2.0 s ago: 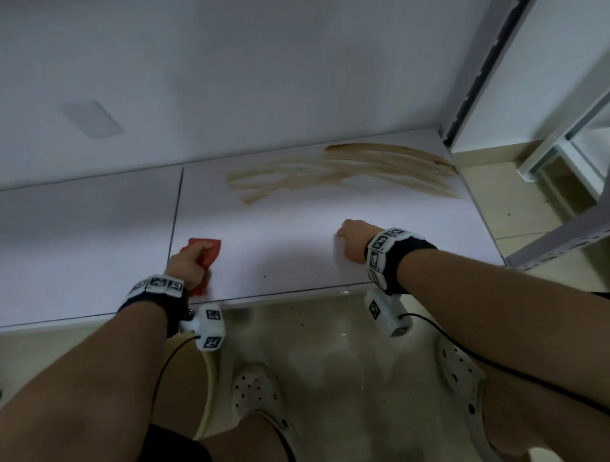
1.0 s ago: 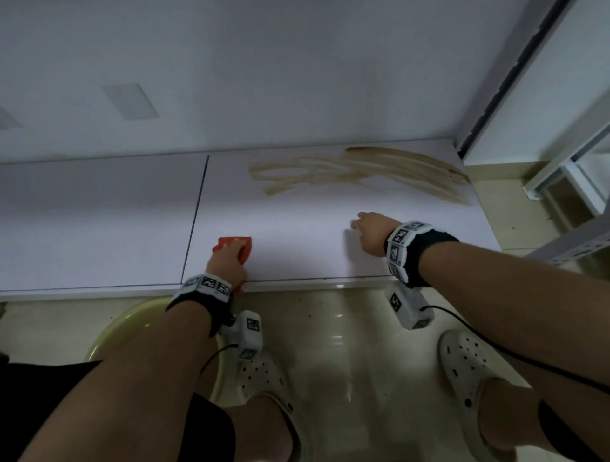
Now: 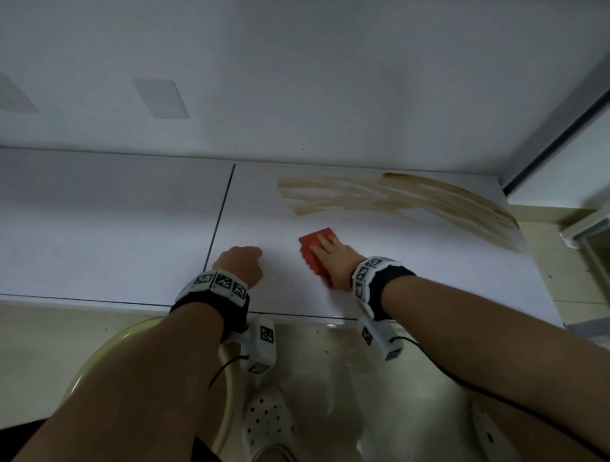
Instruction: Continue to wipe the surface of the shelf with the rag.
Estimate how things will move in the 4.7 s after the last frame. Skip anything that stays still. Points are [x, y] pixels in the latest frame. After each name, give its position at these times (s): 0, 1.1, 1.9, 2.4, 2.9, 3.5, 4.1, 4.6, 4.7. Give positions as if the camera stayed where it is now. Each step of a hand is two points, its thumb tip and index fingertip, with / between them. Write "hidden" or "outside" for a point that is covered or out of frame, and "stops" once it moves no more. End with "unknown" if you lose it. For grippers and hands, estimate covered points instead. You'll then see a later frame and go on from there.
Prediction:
red rag: [317, 250] [280, 231] [271, 214] [280, 226] [306, 206] [283, 201] [261, 197] [263, 205] [252, 200]
left hand: [250, 262]/[259, 249] [249, 247]/[244, 250] [246, 246]/[242, 251] [248, 242]/[244, 248] [246, 241]/[243, 248] [245, 241]/[243, 246] [219, 237]/[223, 238] stops
right hand: [324, 281]/[309, 242] [290, 252]/[266, 234] [282, 233]/[262, 216] [291, 244]/[269, 226] [307, 229]/[296, 205] [290, 222]/[273, 202] [273, 218]/[258, 199] [274, 226]/[259, 206] [265, 221]/[249, 200]

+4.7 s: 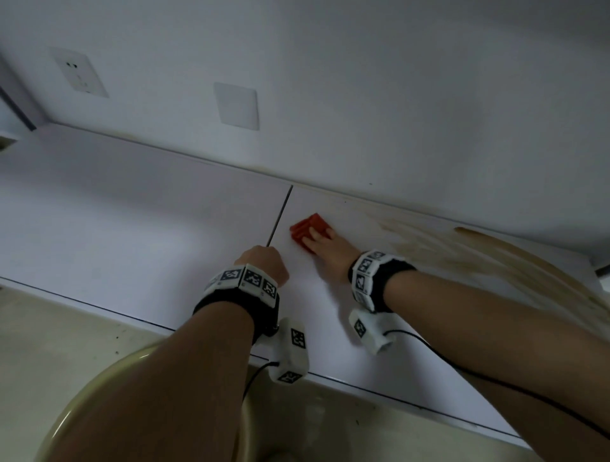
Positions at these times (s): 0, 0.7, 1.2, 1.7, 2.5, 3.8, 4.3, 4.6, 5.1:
red rag: [311, 231] [371, 202] [302, 214] [318, 230] [313, 249] [392, 248] [364, 252] [423, 267] [412, 252]
left hand: [272, 268]/[271, 267] [270, 265]/[269, 268] [265, 259]/[268, 259] [269, 265]/[270, 262] [272, 268]/[269, 267] [289, 266]/[283, 265] [327, 275]/[326, 274] [332, 277]/[328, 279] [336, 278]/[330, 282]
right hand: [321, 258]/[306, 231] [373, 218]/[367, 196] [321, 229]/[304, 209] [324, 256]/[313, 231] [328, 277]/[309, 249] [400, 268]/[388, 242] [376, 274]/[361, 250] [423, 292]/[409, 266] [420, 277]/[404, 250]

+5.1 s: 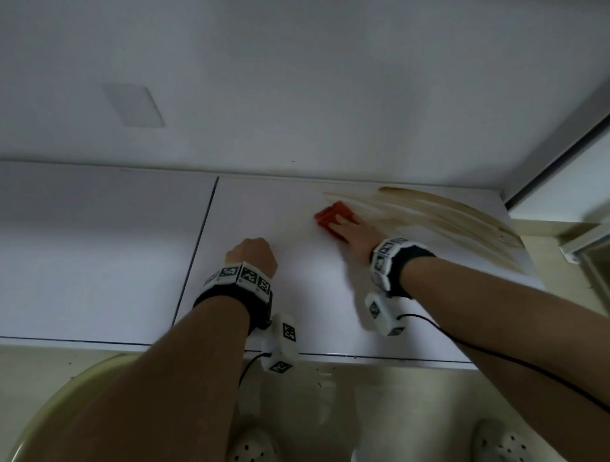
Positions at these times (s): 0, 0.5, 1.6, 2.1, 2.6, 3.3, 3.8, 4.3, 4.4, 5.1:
red rag: [335, 219] [315, 237] [385, 221] [332, 234] [344, 245] [344, 251] [317, 228] [373, 221] [388, 234] [323, 197]
left hand: [262, 258]/[260, 263] [261, 256]/[260, 261] [264, 252]/[262, 261] [261, 254]/[261, 263] [262, 249]/[260, 256] [356, 257]/[330, 243] [317, 241]/[306, 229] [399, 235]/[368, 222] [398, 250]/[383, 233] [332, 210]/[320, 187]
right hand: [345, 240]/[329, 219] [326, 262]/[309, 235] [389, 242]/[382, 214] [345, 260]/[329, 231] [354, 277]/[334, 244] [414, 285]/[394, 252] [420, 267]/[401, 235] [447, 271]/[429, 241] [451, 266]/[433, 237] [444, 254]/[434, 233]

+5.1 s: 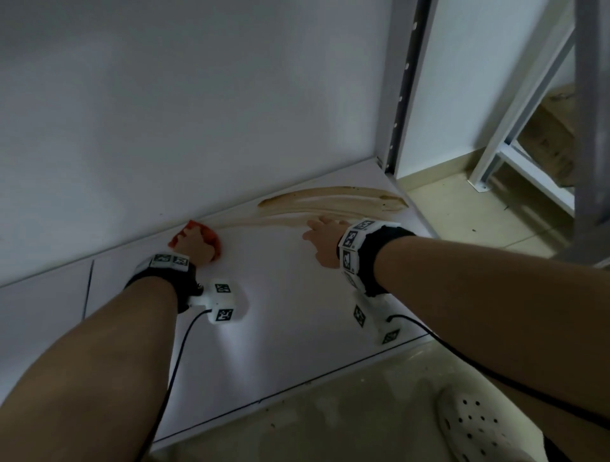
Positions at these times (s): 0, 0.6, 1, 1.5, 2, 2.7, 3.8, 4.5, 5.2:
red rag: [197, 239] [217, 246] [255, 224] [236, 243] [300, 234] [322, 240] [300, 247] [321, 251] [347, 252]
left hand: [210, 249]/[194, 230] [219, 261]/[215, 245] [268, 249]/[259, 226] [234, 262]/[235, 241] [294, 256]/[304, 227] [330, 255]/[328, 231] [262, 269]/[258, 263] [257, 273]/[257, 266] [257, 272]/[257, 270]
right hand: [316, 254]/[307, 233] [324, 249]/[312, 229] [341, 244]/[337, 234] [342, 250]/[328, 228] [348, 251]/[333, 233] [346, 248]/[336, 225] [302, 271]/[281, 249] [310, 277]/[297, 249] [338, 273]/[322, 243]

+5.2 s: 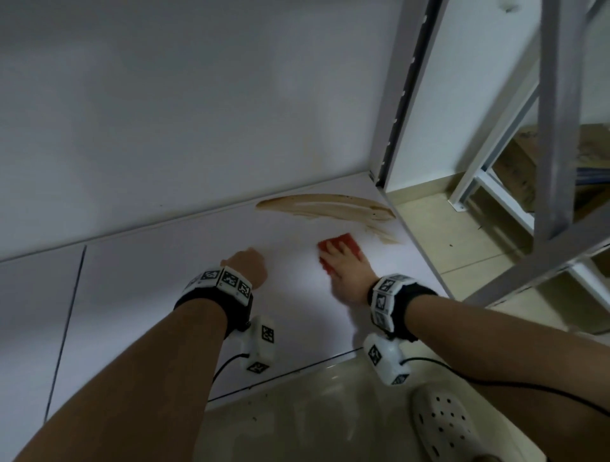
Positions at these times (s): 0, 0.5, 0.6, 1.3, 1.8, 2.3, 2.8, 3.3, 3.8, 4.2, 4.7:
red rag: [339, 253] [361, 242] [382, 247] [383, 242] [331, 246] [360, 257] [353, 251] [383, 242] [373, 211] [360, 243] [370, 216]
left hand: [253, 267]/[252, 266] [254, 267]/[251, 259] [253, 268]/[251, 262] [253, 268]/[253, 257] [253, 269]/[250, 255] [255, 270]/[253, 263] [284, 258]/[287, 244] [282, 257]/[289, 241] [280, 259]/[289, 243] [281, 259]/[287, 245] [281, 258]/[291, 241]
right hand: [330, 272]/[317, 244] [358, 243]/[352, 222] [374, 249]/[375, 221] [363, 259]/[377, 217] [325, 267]/[321, 224] [347, 270]/[345, 236] [348, 272]/[342, 238] [367, 271]/[372, 232] [359, 231]/[367, 202] [348, 272]/[348, 233] [358, 248]/[362, 209]

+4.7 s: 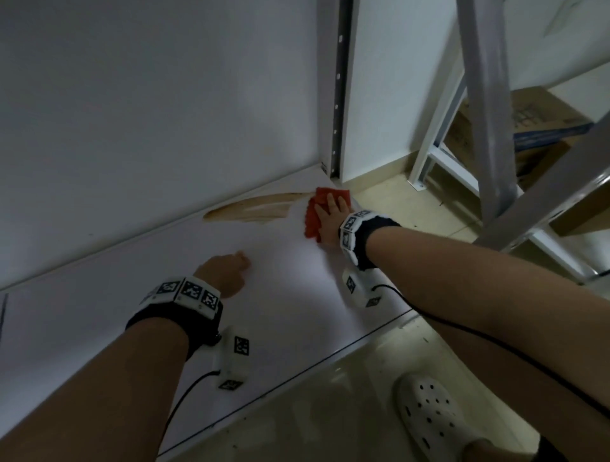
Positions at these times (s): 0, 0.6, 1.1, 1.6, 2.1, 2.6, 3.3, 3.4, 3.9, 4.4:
red rag: [326, 211] [293, 215] [287, 238] [335, 198] [319, 266] [236, 289] [224, 279] [219, 274] [215, 282] [250, 262]
left hand: [233, 272]/[243, 251] [240, 275]/[241, 266] [239, 271]/[243, 260] [236, 272]/[242, 259] [228, 290]/[239, 259] [174, 282]/[196, 291] [160, 332]/[161, 307] [165, 311]/[174, 300] [188, 282]/[204, 278] [189, 291]/[197, 302]
right hand: [318, 246]/[317, 205] [290, 252]/[283, 212] [288, 269]/[273, 233] [327, 223]/[329, 196] [311, 280]/[302, 268] [230, 264]/[213, 286] [253, 244]/[237, 261] [247, 241]/[227, 257] [245, 250]/[246, 254] [255, 264]/[261, 246]

